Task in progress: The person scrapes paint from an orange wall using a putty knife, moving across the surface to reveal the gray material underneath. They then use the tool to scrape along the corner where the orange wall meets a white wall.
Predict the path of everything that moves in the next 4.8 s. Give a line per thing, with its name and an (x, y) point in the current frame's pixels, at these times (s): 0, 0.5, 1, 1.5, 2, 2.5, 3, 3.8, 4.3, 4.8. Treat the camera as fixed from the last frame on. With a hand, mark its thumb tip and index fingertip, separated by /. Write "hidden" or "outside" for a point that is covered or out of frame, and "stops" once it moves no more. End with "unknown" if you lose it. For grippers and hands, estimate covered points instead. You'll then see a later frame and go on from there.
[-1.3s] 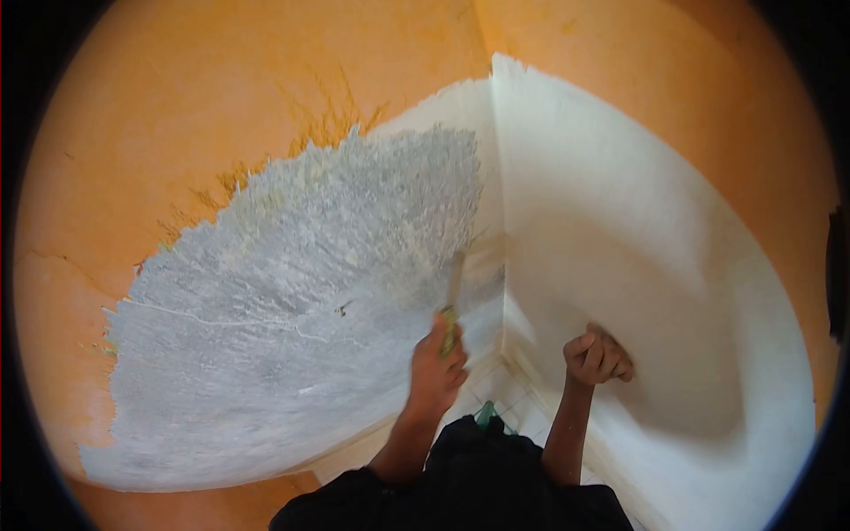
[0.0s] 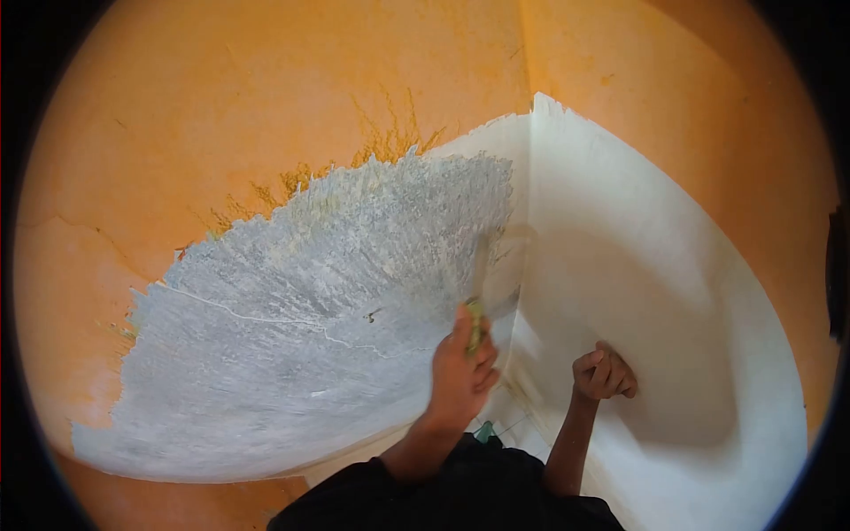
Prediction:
putty knife with yellow-green handle: (474, 297) (476, 303) (479, 275) (491, 257) (478, 256) (476, 251) (469, 257) (438, 260) (442, 252) (444, 255)
left hand: (451, 313)/(481, 330) (457, 309)/(485, 328) (456, 283)/(491, 307) (469, 266)/(506, 288) (456, 256)/(494, 279) (448, 263)/(482, 291) (450, 261)/(480, 290) (418, 274)/(445, 302) (425, 262)/(452, 291) (428, 257)/(452, 286)

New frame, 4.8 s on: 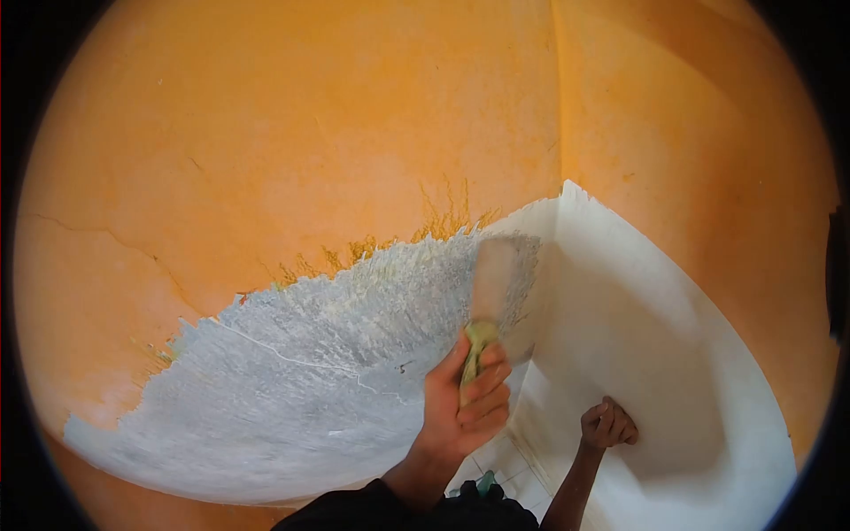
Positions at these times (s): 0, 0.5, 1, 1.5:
putty knife with yellow-green handle: (482, 323) (489, 320) (491, 324) (509, 324)
left hand: (467, 322)/(489, 349) (463, 331)/(499, 353) (474, 340)/(501, 333) (253, 433)/(268, 423)
right hand: (609, 402)/(609, 400) (606, 406)/(608, 401) (482, 375)/(506, 334) (510, 352)/(522, 320)

